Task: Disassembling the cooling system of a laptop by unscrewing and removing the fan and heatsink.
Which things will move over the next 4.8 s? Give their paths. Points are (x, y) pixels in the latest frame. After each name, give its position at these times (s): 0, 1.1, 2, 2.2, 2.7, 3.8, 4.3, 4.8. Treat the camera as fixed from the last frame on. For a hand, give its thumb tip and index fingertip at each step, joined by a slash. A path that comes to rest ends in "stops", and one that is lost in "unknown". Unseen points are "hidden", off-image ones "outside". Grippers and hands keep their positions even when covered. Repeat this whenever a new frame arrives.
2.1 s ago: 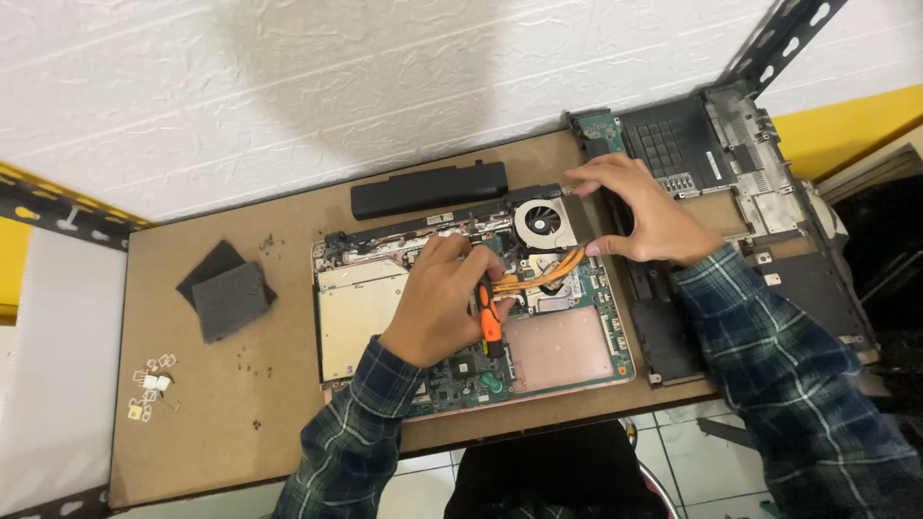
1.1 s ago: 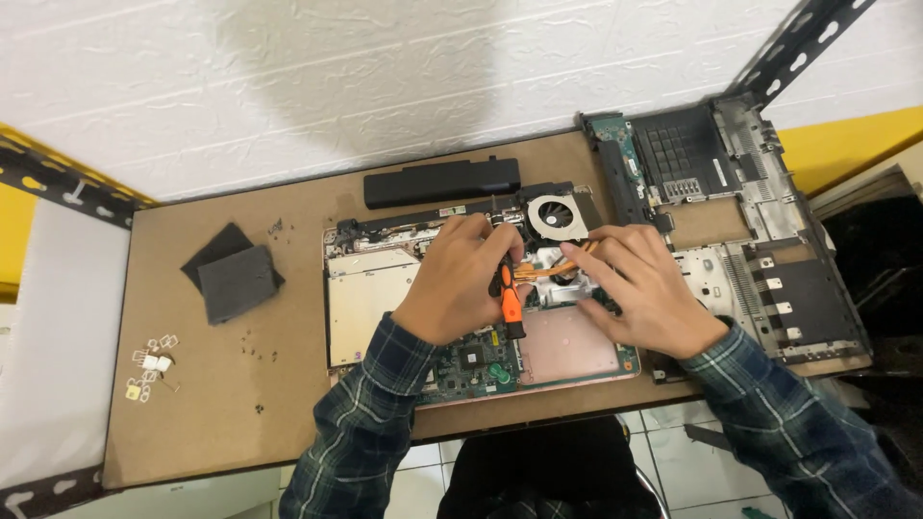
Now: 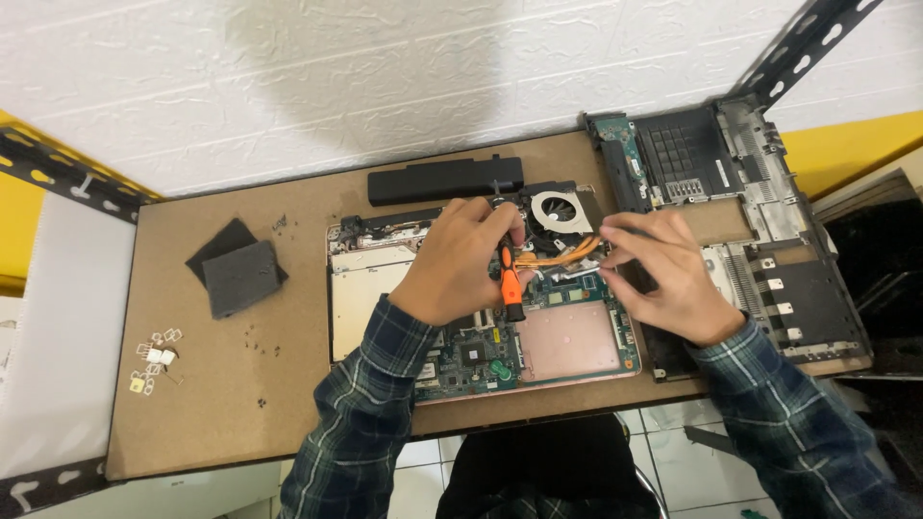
right hand: (606, 266)/(599, 230) (608, 258)/(606, 223) (607, 262)/(604, 230) (607, 273)/(603, 242) (600, 299)/(595, 255) (597, 305)/(601, 253) (589, 302)/(596, 254) (586, 302)/(595, 257)

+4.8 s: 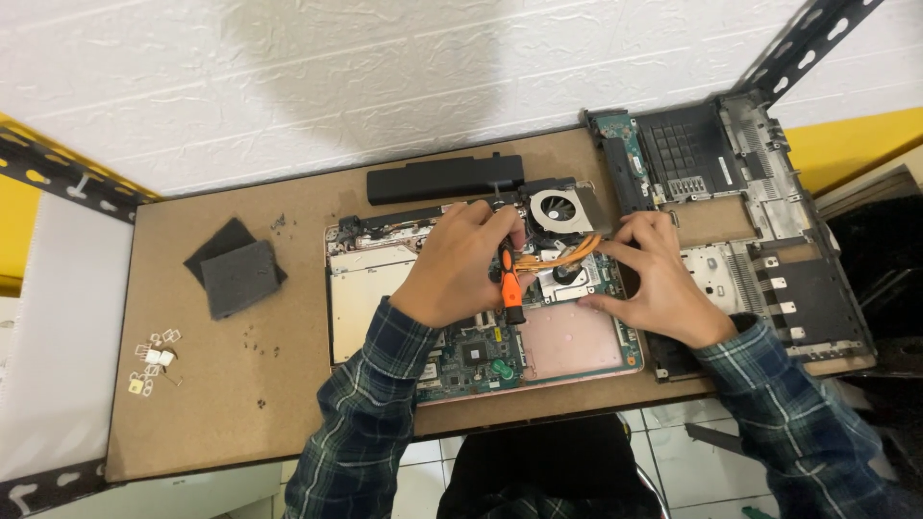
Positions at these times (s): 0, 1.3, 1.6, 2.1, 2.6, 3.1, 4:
right hand: (587, 302)/(596, 256) (572, 300)/(574, 294) (571, 299)/(569, 290) (567, 300)/(569, 291) (567, 302)/(572, 287) (572, 298)/(576, 282) (575, 295)/(590, 275)

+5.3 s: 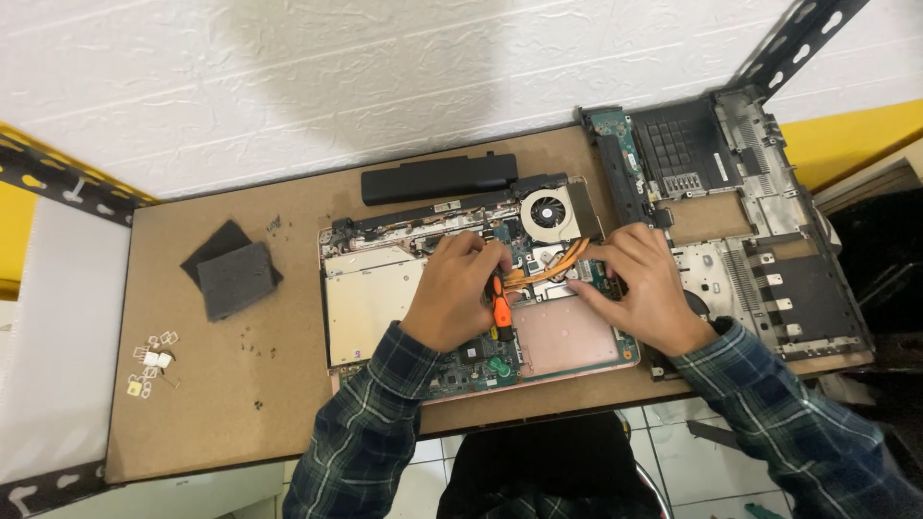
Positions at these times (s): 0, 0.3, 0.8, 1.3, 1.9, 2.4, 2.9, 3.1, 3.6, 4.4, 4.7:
orange and black screwdriver: (499, 301) (496, 299) (497, 299) (488, 300) (391, 249) (392, 254) (352, 230) (438, 227) (493, 235) (499, 234) (501, 235)
left hand: (514, 299)/(507, 272) (514, 301)/(503, 271) (511, 298)/(505, 272) (509, 297)/(494, 270) (409, 234)/(402, 220) (412, 250)/(402, 230) (383, 213)/(395, 212) (475, 231)/(471, 224) (513, 247)/(507, 233) stops
right hand: (577, 282)/(581, 258) (579, 278)/(581, 269) (577, 278)/(578, 274) (571, 281)/(574, 267) (543, 203)/(541, 185) (542, 221)/(550, 162) (534, 226)/(543, 165) stops

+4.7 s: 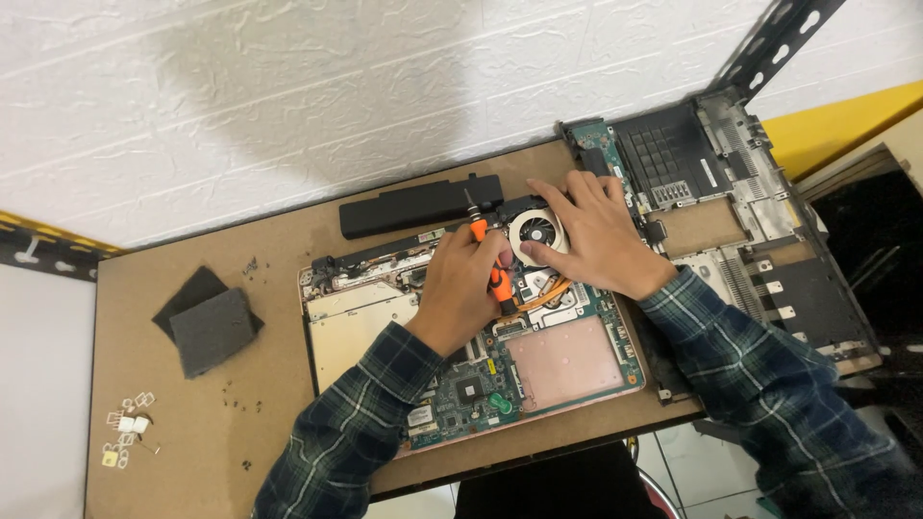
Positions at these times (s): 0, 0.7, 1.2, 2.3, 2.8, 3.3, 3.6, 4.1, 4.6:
orange and black screwdriver: (492, 264) (492, 265) (488, 264) (495, 297) (497, 297) (496, 297) (487, 288) (460, 275) (465, 280)
left hand: (509, 279)/(504, 263) (505, 271)/(503, 263) (512, 278)/(500, 264) (498, 324)/(505, 290) (498, 324)/(506, 291) (494, 320)/(508, 288) (515, 342)/(504, 292) (492, 337)/(483, 279) (498, 333)/(486, 282)
right hand: (525, 251)/(531, 190) (525, 251)/(530, 190) (534, 234)/(536, 191) (530, 271)/(530, 240) (526, 336)/(523, 285) (519, 331)/(514, 288) (521, 325)/(517, 280) (524, 319)/(521, 279) (525, 314)/(525, 282)

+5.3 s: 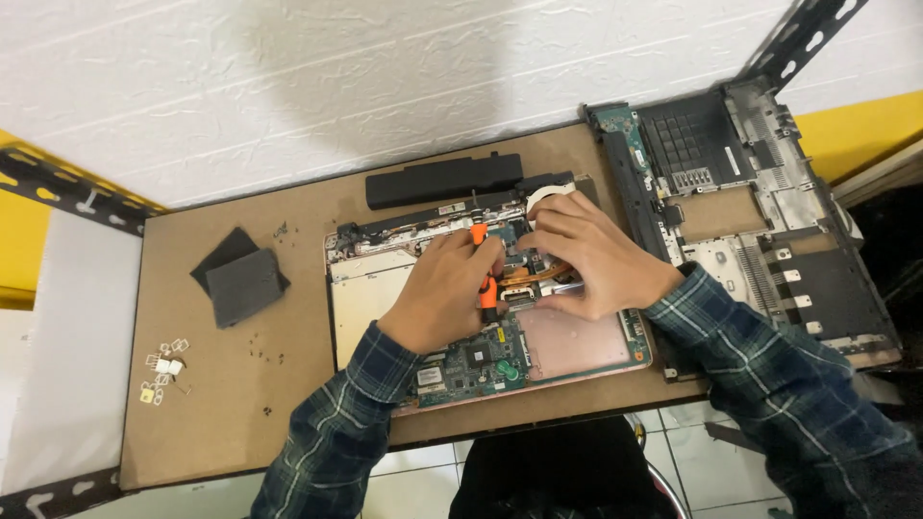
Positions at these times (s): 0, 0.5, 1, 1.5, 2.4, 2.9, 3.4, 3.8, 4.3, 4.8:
orange and black screwdriver: (485, 271) (479, 266) (457, 267) (470, 277) (467, 279) (452, 258) (455, 240) (452, 244) (453, 252) (477, 268)
cooling fan with copper heatsink: (558, 234) (558, 230) (557, 229) (558, 229) (560, 230) (548, 219) (559, 215) (554, 219) (552, 225) (559, 238)
left hand: (502, 313)/(493, 274) (506, 307)/(495, 269) (497, 303)/(473, 270) (509, 310)/(484, 280) (514, 300)/(480, 283) (504, 279)/(465, 263) (509, 267)/(468, 244) (509, 263)/(468, 248) (511, 295)/(470, 254) (506, 322)/(492, 268)
right hand: (530, 306)/(522, 251) (525, 300)/(516, 252) (525, 291)/(522, 262) (547, 300)/(517, 250) (579, 278)/(550, 198) (575, 260)/(563, 205) (576, 248)/(564, 201) (578, 250)/(562, 202) (573, 264)/(560, 207) (582, 278)/(554, 200)

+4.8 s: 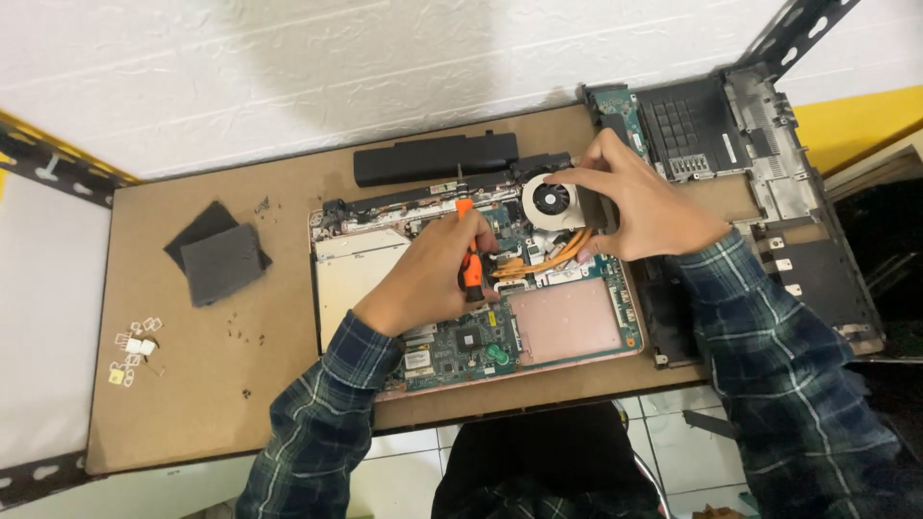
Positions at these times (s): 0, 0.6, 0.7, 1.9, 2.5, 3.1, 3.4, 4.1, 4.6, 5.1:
orange and black screwdriver: (470, 249) (477, 249) (475, 245) (464, 254) (471, 260) (437, 242) (280, 234) (135, 213) (286, 275) (282, 267)
left hand: (499, 306)/(486, 250) (506, 307)/(495, 246) (506, 300)/(493, 244) (507, 300)/(471, 257) (502, 298)/(485, 256) (487, 262)/(455, 239) (337, 230)/(297, 231) (148, 176)/(179, 196) (315, 273)/(304, 275) (320, 260)/(299, 264)
right hand: (577, 263)/(551, 181) (578, 257)/(556, 175) (580, 258)/(558, 174) (588, 252)/(556, 157) (569, 260)/(554, 168) (571, 255)/(552, 165) (563, 247)/(552, 164) (556, 233)/(545, 157) (558, 234)/(551, 166) (558, 241)/(552, 169)

